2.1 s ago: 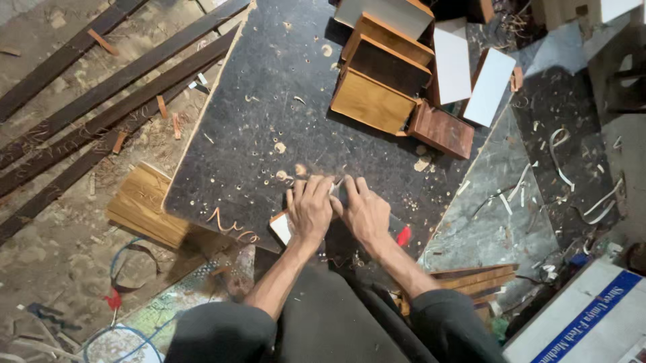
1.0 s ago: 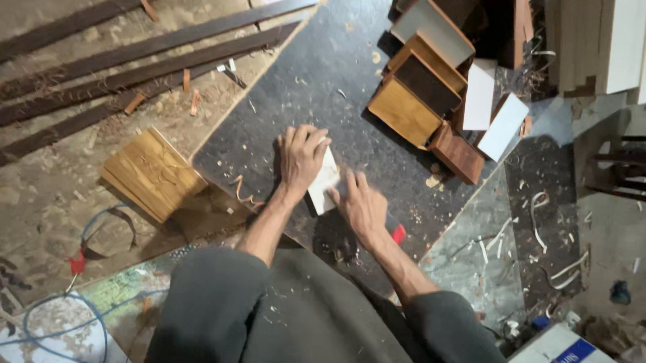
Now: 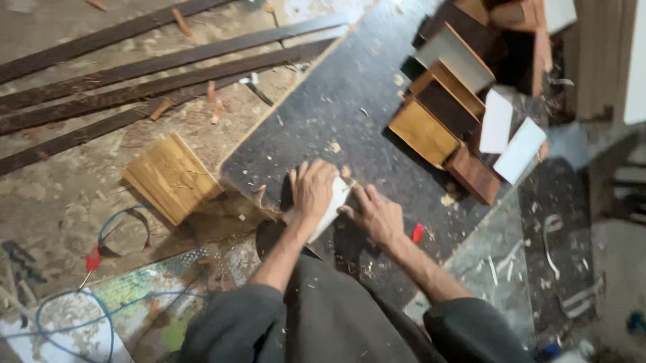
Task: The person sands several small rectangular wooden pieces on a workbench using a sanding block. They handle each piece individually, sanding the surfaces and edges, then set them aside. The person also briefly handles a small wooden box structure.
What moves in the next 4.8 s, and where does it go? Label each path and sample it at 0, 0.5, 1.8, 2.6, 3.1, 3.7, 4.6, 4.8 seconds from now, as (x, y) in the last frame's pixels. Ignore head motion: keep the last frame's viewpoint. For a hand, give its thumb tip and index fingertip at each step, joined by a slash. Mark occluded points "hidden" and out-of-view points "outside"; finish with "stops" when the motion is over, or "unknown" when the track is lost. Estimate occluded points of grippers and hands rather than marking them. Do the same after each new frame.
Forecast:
metal scraper blade with red end: (384, 214) (378, 209) (406, 247) (387, 318) (433, 263) (403, 257) (427, 265) (398, 289)
cream wood-grain block: (321, 205) (311, 187) (308, 192) (393, 261) (525, 159) (560, 149) stops
reddish-brown wood-grain block: (473, 174) (473, 174) (473, 174) (473, 174) (473, 174) (473, 174) (474, 172) (499, 184)
left hand: (334, 177)/(335, 170) (336, 172)/(342, 163) (330, 229)/(344, 190) (386, 246)/(389, 237) (536, 184)/(527, 140) (365, 233)/(375, 218) (439, 179)/(474, 157) (492, 181)/(495, 169)
right hand: (340, 210)/(353, 187) (339, 189)/(355, 174) (384, 241)/(394, 213) (392, 299)/(398, 284) (423, 243)/(454, 231) (389, 235)/(415, 223) (414, 241)/(442, 232) (391, 269)/(426, 260)

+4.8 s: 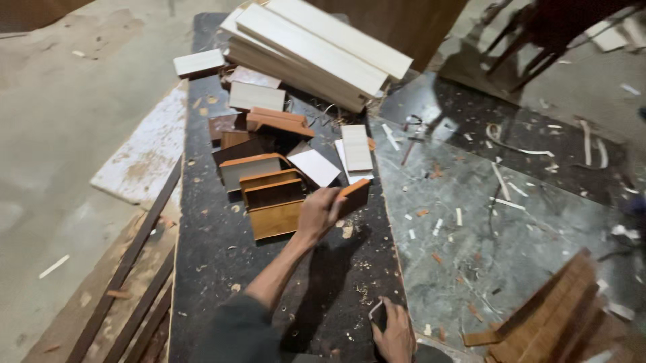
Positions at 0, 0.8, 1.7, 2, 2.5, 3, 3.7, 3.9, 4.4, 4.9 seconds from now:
metal scraper blade with red end: (390, 328) (407, 300) (404, 305) (414, 317) (415, 319) (412, 314) stops
cream wood-grain block: (356, 148) (356, 148) (363, 244) (347, 255) (308, 268) (193, 286) (209, 285) (210, 290) (223, 275) (180, 243)
bluish-white block: (351, 164) (351, 164) (349, 248) (336, 258) (322, 267) (206, 275) (214, 267) (214, 267) (211, 267) (185, 251)
reddish-brown wood-grain block: (348, 200) (309, 301) (312, 316) stops
left hand: (344, 202)/(340, 193) (326, 259)/(319, 237) (359, 269)/(367, 226) (355, 272)/(341, 231) (317, 267)/(315, 245) (199, 268)/(210, 275) (195, 302)/(209, 255) (197, 301)/(233, 271) (226, 294)/(245, 252) (214, 253)/(168, 231)
right hand: (371, 319)/(383, 285) (396, 285)/(412, 264) (394, 291)/(412, 277) (401, 284)/(416, 272) (401, 291)/(415, 278) (402, 292)/(411, 286) (400, 291)/(410, 284) stops

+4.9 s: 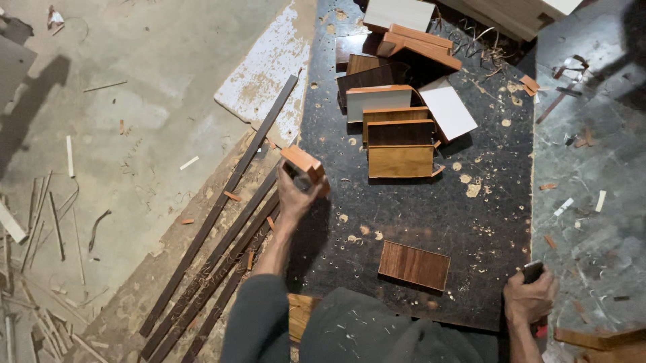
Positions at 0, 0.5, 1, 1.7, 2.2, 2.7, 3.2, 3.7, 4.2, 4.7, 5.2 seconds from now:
metal scraper blade with red end: (536, 295) (550, 325) (509, 361) (488, 362) (476, 332) (456, 322) (487, 300) (502, 265) (492, 308) (496, 308) (492, 302)
bluish-white block: (305, 173) (326, 157) stops
reddish-brown wood-grain block: (414, 266) (414, 266) (449, 281) (421, 236) (446, 257) (433, 269) (431, 271) (433, 281) (440, 253) (422, 261) (422, 260)
left hand: (331, 181)/(290, 151) (359, 172)/(341, 150) (444, 288)/(463, 254) (441, 242)/(445, 219) (470, 249)/(479, 226) (454, 251)/(467, 248) (461, 259)/(466, 253) (458, 276)/(452, 272) (465, 253)/(470, 236) (454, 258)/(462, 243) (453, 257)/(461, 241)
right hand: (526, 263)/(543, 263) (539, 292)/(553, 300) (494, 331)/(517, 319) (465, 329)/(498, 321) (453, 291)/(480, 288) (434, 284)/(457, 281) (453, 272)/(474, 258) (455, 276)/(455, 243) (449, 278)/(471, 266) (456, 278)/(476, 265) (456, 271)/(474, 258)

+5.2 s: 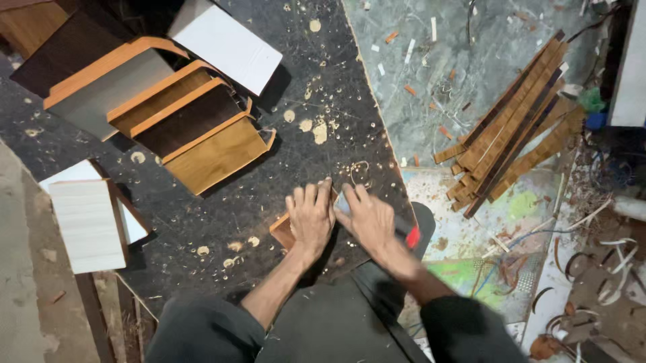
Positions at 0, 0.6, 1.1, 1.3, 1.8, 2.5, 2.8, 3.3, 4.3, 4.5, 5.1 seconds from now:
metal scraper blade with red end: (376, 219) (371, 225) (367, 242) (365, 239) (374, 205) (369, 246) (359, 233) (358, 191) (331, 180) (340, 185) (423, 236)
reddish-brown wood-grain block: (302, 219) (301, 218) (302, 217) (299, 221) (292, 210) (309, 210) (307, 208) (309, 218) (264, 219) (256, 219) (273, 199)
left hand: (327, 196)/(326, 177) (329, 197)/(328, 179) (324, 192)/(328, 175) (323, 194)/(325, 180) (320, 197)/(317, 185) (306, 172)/(306, 163) (301, 176)/(305, 167) (289, 190)/(278, 179) (304, 226)/(298, 212) (293, 200)/(284, 193) (318, 203)/(327, 191)
right hand: (336, 208)/(346, 185) (334, 207)/(348, 187) (333, 218)/(348, 199) (332, 212)/(348, 194) (321, 206)/(328, 180) (324, 225)/(339, 209) (311, 211)/(326, 187) (302, 204)/(304, 174) (302, 207)/(288, 196) (303, 197)/(298, 173) (397, 227)/(408, 198)

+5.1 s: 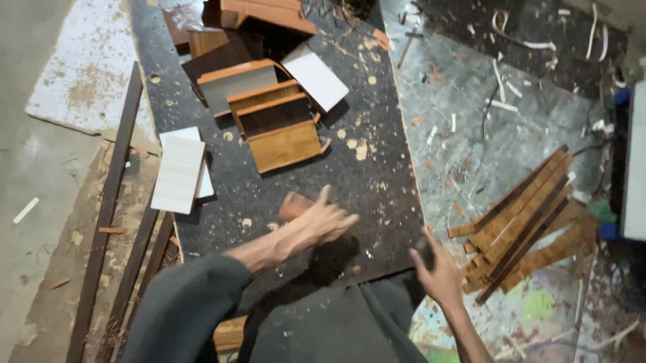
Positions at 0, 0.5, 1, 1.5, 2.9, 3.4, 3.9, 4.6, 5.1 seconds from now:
metal scraper blade with red end: (436, 267) (387, 264) (385, 215) (392, 186) (377, 231) (368, 249) (372, 196) (405, 270) (382, 249)
reddish-brown wood-grain block: (308, 214) (347, 208) (345, 213) (336, 213) (310, 217) (317, 221) (316, 224) (339, 209) (344, 211)
left hand: (346, 224)/(354, 217) (353, 181)/(357, 168) (345, 191)/(358, 182) (353, 204)/(354, 176) (338, 207)/(338, 190) (330, 207)/(333, 189) (327, 206)/(329, 185) (340, 194)/(327, 176) (358, 190)/(353, 172)
right hand: (413, 255)/(426, 231) (357, 235)/(374, 221) (350, 200)/(364, 184) (355, 204)/(358, 185) (341, 218)/(353, 204) (340, 225)/(357, 214) (333, 207)/(336, 185) (374, 259)/(390, 231) (352, 231)/(369, 220)

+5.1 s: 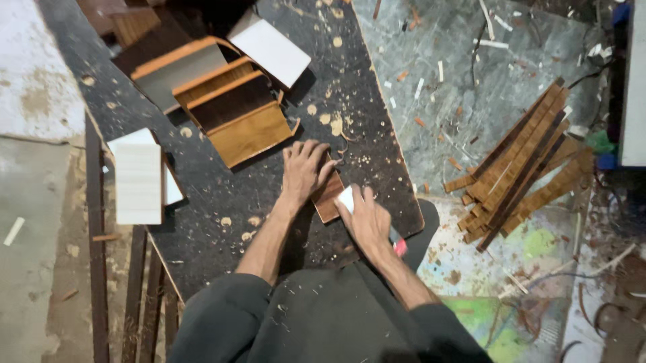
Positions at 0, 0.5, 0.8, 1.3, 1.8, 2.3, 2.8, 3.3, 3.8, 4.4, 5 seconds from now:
metal scraper blade with red end: (371, 222) (363, 203) (362, 147) (363, 212) (362, 205) (366, 180) (382, 229) (407, 201) (378, 214) (376, 210) (391, 226)
reddish-brown wood-grain block: (323, 192) (327, 193) (330, 194) (290, 197) (288, 210) (284, 208) (127, 165) (128, 172) (128, 172) (121, 160) (135, 159)
pinkish-white block: (271, 51) (271, 51) (271, 51) (271, 51) (271, 51) (271, 51) (271, 51) (265, 43) (310, 16) (303, 181) (325, 176)
golden wood-grain block: hidden hidden hidden hidden hidden hidden hidden hidden (334, 17) (330, 41) (330, 41)
left hand: (337, 165)/(328, 146) (322, 166)/(325, 156) (319, 159)/(311, 146) (310, 177)/(313, 162) (320, 208)/(319, 191) (307, 230)/(296, 181) (168, 166)/(121, 154) (291, 95)/(288, 50) (359, 41)/outside (167, 148)/(48, 133) (335, 198)/(337, 156)
right hand: (338, 208)/(354, 193) (328, 194)/(340, 173) (318, 167)/(316, 140) (322, 200)/(335, 181) (322, 210)/(326, 184) (334, 175)/(345, 157) (359, 218)/(367, 201) (383, 185)/(395, 155) (354, 198)/(368, 171) (352, 193)/(367, 172) (363, 216)/(379, 185)

